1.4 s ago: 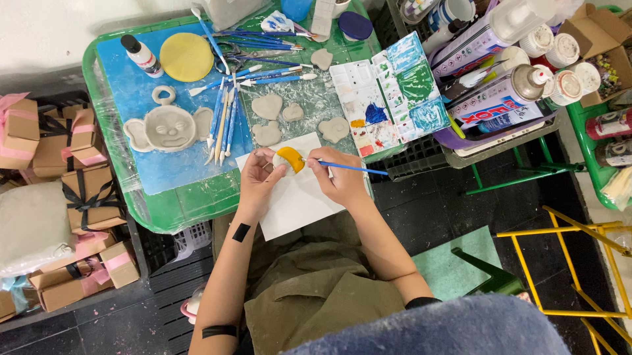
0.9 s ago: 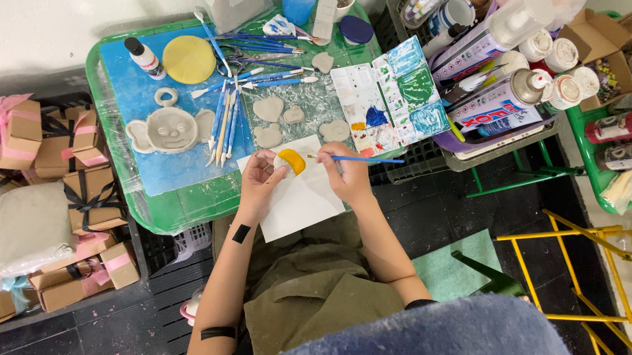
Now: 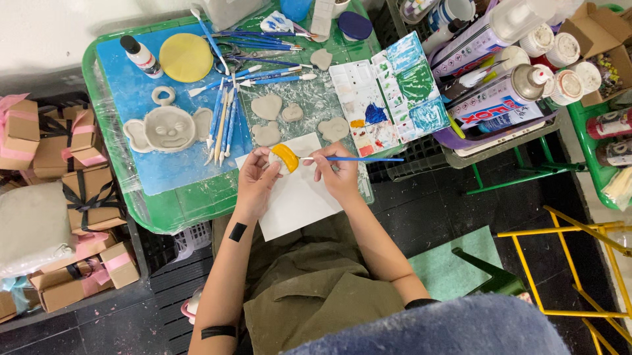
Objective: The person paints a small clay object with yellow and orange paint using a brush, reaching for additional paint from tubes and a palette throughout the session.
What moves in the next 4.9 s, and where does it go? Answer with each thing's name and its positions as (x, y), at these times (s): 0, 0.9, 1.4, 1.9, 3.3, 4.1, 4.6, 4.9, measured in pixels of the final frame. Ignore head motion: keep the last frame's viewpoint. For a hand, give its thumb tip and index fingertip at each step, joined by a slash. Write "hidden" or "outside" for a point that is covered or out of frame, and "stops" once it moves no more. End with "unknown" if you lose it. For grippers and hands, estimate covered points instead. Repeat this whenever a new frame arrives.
small yellow-painted clay piece: (283, 159) (285, 160) (291, 161) stops
blue-handled paintbrush: (351, 159) (347, 174) (356, 176) (354, 185) (344, 177) (347, 186) stops
left hand: (277, 164)/(272, 152) (282, 166)/(273, 155) (286, 167)/(277, 156) (290, 169)/(281, 157) (292, 172)/(283, 158) (288, 167)/(280, 156) stops
right hand: (317, 155)/(319, 158) (312, 162)/(313, 163) (325, 169)/(322, 169) (320, 174)/(320, 174) (310, 165)/(314, 162) (318, 175)/(316, 174) (310, 172)/(313, 171) (318, 167)/(319, 166)

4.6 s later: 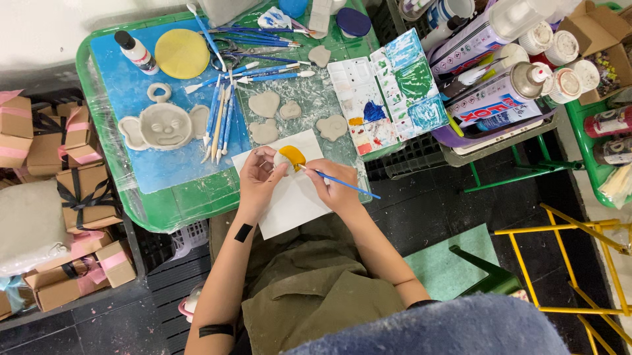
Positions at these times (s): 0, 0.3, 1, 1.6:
small yellow-painted clay piece: (289, 160) (289, 158) (274, 155) (275, 154)
left hand: (286, 165)/(277, 153) (285, 165)/(276, 153) (265, 158)/(263, 147) (268, 159)/(263, 147)
right hand: (307, 170)/(310, 168) (315, 165)/(316, 163) (304, 174)/(303, 170) (309, 159)/(310, 155)

